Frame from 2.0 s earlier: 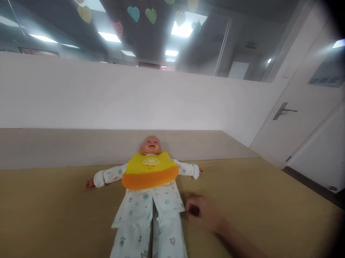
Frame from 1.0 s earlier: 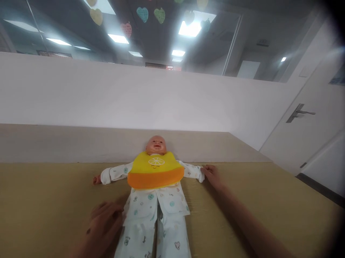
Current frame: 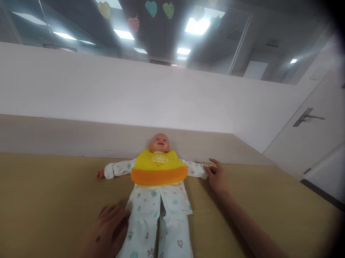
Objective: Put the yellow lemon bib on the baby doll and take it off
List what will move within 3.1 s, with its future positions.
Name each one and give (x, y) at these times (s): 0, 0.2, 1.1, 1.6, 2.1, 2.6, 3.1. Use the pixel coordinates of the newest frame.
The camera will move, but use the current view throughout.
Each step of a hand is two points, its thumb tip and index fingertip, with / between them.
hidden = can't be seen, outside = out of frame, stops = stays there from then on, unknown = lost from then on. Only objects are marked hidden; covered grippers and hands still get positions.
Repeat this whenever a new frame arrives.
yellow lemon bib with orange pocket: (159, 167) (159, 167) (159, 167) (159, 167) (159, 167) (162, 176) (165, 230)
baby doll in white patterned pajamas: (159, 191) (159, 191) (159, 191) (159, 191) (159, 191) (160, 203) (163, 187)
left hand: (128, 222)/(130, 217) (129, 225)/(131, 216) (130, 155)/(129, 159) (146, 140)/(148, 145) (150, 138)/(153, 144) (148, 135)/(155, 140) (143, 156)/(153, 156)
right hand: (205, 165)/(209, 161) (206, 165)/(208, 162) (190, 152)/(190, 150) (171, 140)/(166, 146) (172, 141)/(167, 145) (176, 140)/(170, 142) (183, 161)/(176, 158)

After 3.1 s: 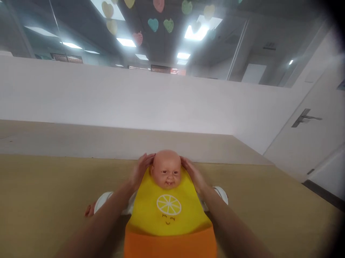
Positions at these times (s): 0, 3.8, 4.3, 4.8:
yellow lemon bib with orange pocket: (169, 216) (171, 246) (169, 241) (168, 243)
baby doll in white patterned pajamas: (167, 179) (167, 212) (167, 204) (167, 209)
left hand: (148, 156)/(157, 156) (151, 198)/(155, 187) (149, 189)/(153, 179) (147, 193)/(151, 182)

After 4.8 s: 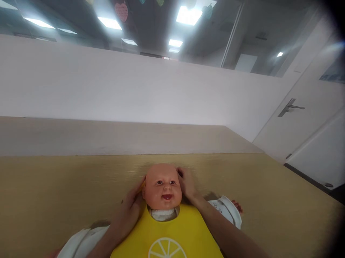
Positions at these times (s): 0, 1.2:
left hand: (142, 191)/(145, 178) (140, 187)/(137, 176)
right hand: (173, 171)/(176, 179) (186, 162)/(188, 166)

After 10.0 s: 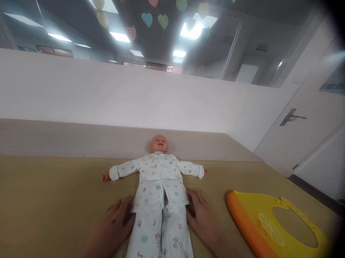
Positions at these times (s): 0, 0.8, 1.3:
left hand: (131, 215)/(133, 203) (123, 185)/(127, 185) (126, 178)/(128, 178)
right hand: (189, 209)/(185, 194) (194, 198)/(189, 198) (187, 179)/(182, 174)

